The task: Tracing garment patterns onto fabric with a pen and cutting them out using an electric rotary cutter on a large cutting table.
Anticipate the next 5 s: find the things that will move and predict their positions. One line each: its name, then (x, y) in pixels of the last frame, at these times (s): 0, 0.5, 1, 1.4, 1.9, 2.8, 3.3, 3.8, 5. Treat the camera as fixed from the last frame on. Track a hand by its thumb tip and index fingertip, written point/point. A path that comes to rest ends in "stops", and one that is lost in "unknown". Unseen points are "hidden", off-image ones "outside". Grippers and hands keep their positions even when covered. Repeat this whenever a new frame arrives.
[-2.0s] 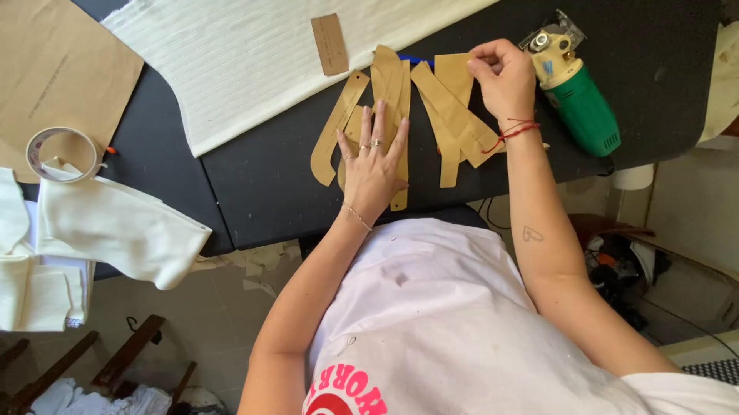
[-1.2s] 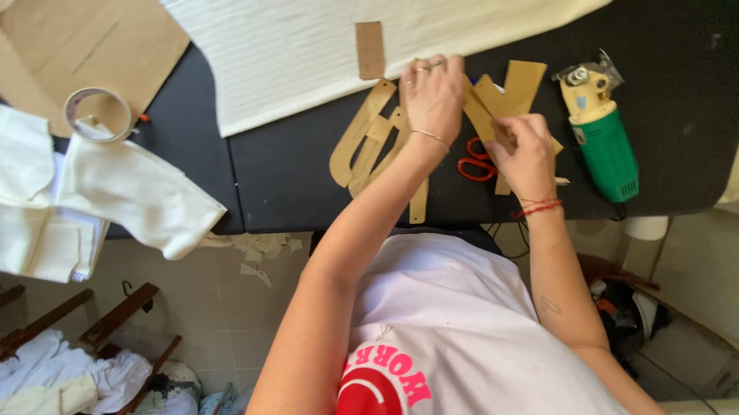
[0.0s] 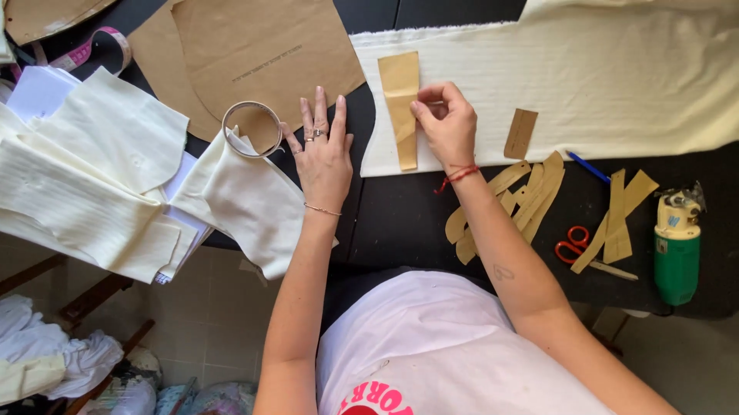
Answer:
blue and white pen: (593, 171) (593, 171) (593, 171) (589, 163) (542, 79) (446, 48) (456, 66) (419, 44) (682, 234)
tapered brown paper pattern: (402, 108) (398, 109) (402, 110) (402, 108) (407, 110) (393, 92) (394, 89) (390, 90) (418, 120)
left hand: (347, 136)/(340, 99) (385, 118)/(389, 112) (396, 158)/(398, 107) (398, 155)/(401, 103) (388, 125)/(407, 84) (397, 124)/(410, 73) (406, 112)/(414, 77) (402, 120)/(413, 78) (408, 164)/(427, 83)
right hand: (414, 103)/(418, 98) (408, 109)/(408, 98) (412, 107)/(409, 97) (576, 175)/(597, 161) (547, 68)/(551, 45) (417, 48)/(420, 51) (431, 57)/(433, 61) (395, 50)/(394, 56) (656, 247)/(659, 236)

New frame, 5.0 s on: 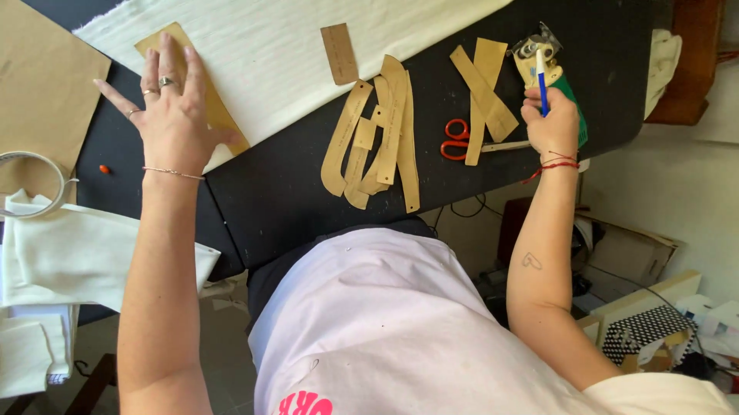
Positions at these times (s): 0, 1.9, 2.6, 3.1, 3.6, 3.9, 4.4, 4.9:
blue and white pen: (543, 84) hidden hidden hidden hidden outside outside outside
tapered brown paper pattern: (487, 101) hidden hidden hidden (238, 65) (231, 58) (229, 62) (231, 65)
left hand: (237, 144)/(190, 46) (242, 140)/(181, 50) (230, 132)/(181, 50) (234, 131)/(197, 42) (231, 97)/(201, 48) (227, 83)/(206, 35) (205, 59)/(211, 47) (204, 63)/outside

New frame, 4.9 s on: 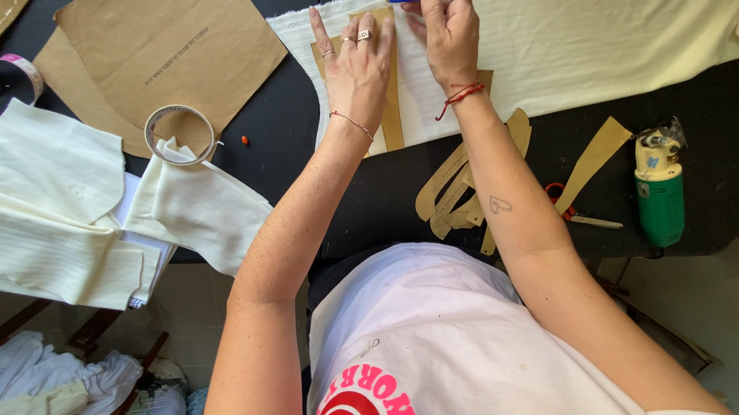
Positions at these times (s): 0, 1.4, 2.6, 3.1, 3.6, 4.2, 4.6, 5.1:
blue and white pen: (404, 2) (628, 156) (454, 30) (548, 64) (403, 65) (479, 76) (496, 85) (496, 85)
tapered brown paper pattern: (333, 81) (333, 81) (333, 81) (333, 81) (333, 81) (333, 81) (352, 90) (464, 107)
tapered brown paper pattern: (387, 76) (388, 74) (388, 74) (388, 74) (390, 68) (446, 84) (445, 68) (445, 68)
long tapered brown paper pattern: (593, 159) (597, 160) (426, 59) (513, 99) (541, 120) stops
left hand: (362, 67)/(388, 8) outside outside outside outside (435, 203)/(428, 183) (367, 144)/(355, 124) (442, 174)/(436, 165)
right hand: outside (587, 165)/(617, 164) (440, 46)/(447, 46) (526, 90)/(536, 82) (379, 100)/(406, 74) (445, 111)/(480, 85) (643, 191)/(694, 180) (646, 207)/(681, 203)

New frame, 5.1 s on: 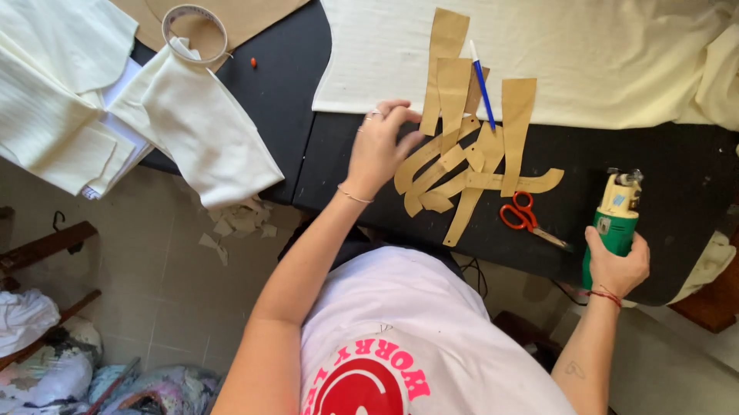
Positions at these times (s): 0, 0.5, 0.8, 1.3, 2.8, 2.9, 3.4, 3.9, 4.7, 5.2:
green electric rotary cutter: (614, 225) (395, 196) (338, 161) (329, 140) (326, 12) (325, 2) (359, 92) (369, 159) (368, 122) (371, 81)
thin curved white fabric scrap: hidden hidden hidden hidden (343, 46) (342, 45) (273, 11) stops
left hand: (420, 132)/(416, 122) (315, 110)/(309, 102) (311, 100)/(305, 96) (304, 90)/(296, 95) (300, 97)/(293, 100) (290, 94)/(290, 103) (187, 15)/(197, 3) (339, 126)/(344, 91) stops
right hand: (593, 230)/(623, 232) (370, 207)/(398, 194) (305, 168)/(351, 164) (297, 142)/(343, 146) (290, 20)/(341, 31) (297, 6)/(338, 20) (326, 110)/(362, 95) (335, 159)/(379, 163) (335, 121)/(380, 128) (334, 79)/(382, 86)

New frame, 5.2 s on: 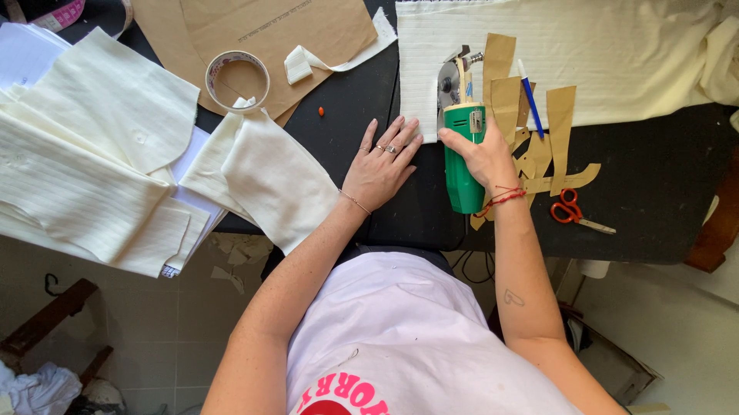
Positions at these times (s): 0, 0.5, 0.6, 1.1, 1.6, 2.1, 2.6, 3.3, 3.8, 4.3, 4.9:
green electric rotary cutter: (463, 124) (462, 73) (462, 62) (481, 30) (500, 201) (501, 175) (500, 140) (503, 72) (505, 16) (502, 221) (477, 249)
white fabric strip: hidden hidden hidden hidden hidden hidden hidden (459, 71) (459, 71) (403, 214) (397, 212)
left hand: (414, 166)/(423, 135) (413, 164)/(421, 136) (413, 164)/(421, 136) (414, 165)/(421, 138) (449, 161)/(466, 131) (448, 162)/(462, 133) (447, 161)/(461, 132) (448, 161)/(458, 138) (447, 165)/(461, 136) (381, 238)/(368, 240) (419, 223)/(432, 213)
right hand: (432, 129)/(465, 124) (442, 80)/(458, 79) (442, 69)/(458, 69) (460, 51)/(475, 30) (478, 213)/(499, 202) (475, 180)/(501, 174) (475, 148)/(502, 142) (486, 81)/(499, 82) (485, 30)/(502, 22) (484, 241)/(503, 216) (457, 264)/(479, 242)

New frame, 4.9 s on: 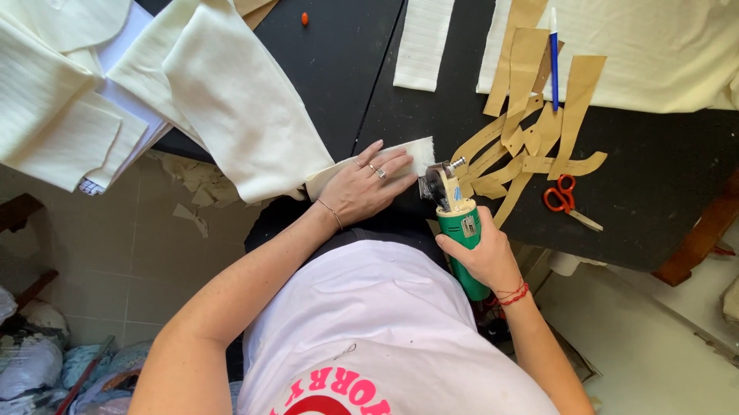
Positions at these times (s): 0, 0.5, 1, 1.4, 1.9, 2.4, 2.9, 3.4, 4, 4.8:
green electric rotary cutter: (457, 225) (454, 210) (454, 197) (455, 198) (455, 193) (507, 192) (475, 193) (476, 130) (473, 108) (469, 94)
white fabric strip: (424, 35) (424, 35) (424, 35) (424, 35) (424, 35) (425, 7) (383, 76) (378, 74) (379, 76) (371, 80)
white fabric strip: (375, 165) (371, 166) (365, 170) (365, 171) (364, 175) (376, 177) stops
left hand: (399, 186)/(416, 176) (400, 185)/(415, 178) (399, 184)/(414, 175) (400, 184)/(414, 175) (400, 184)/(414, 176) (422, 130)/(431, 97) (353, 121)/(343, 133) (410, 110)/(420, 85) (410, 108)/(421, 86) (408, 110)/(414, 86)
right hand: (433, 237)/(461, 218) (427, 217)/(459, 204) (426, 207)/(459, 194) (425, 207)/(459, 192) (428, 201)/(460, 183) (473, 200)/(515, 179) (457, 208)/(474, 184) (457, 149)/(478, 117) (454, 126)/(475, 94) (448, 113)/(473, 85)

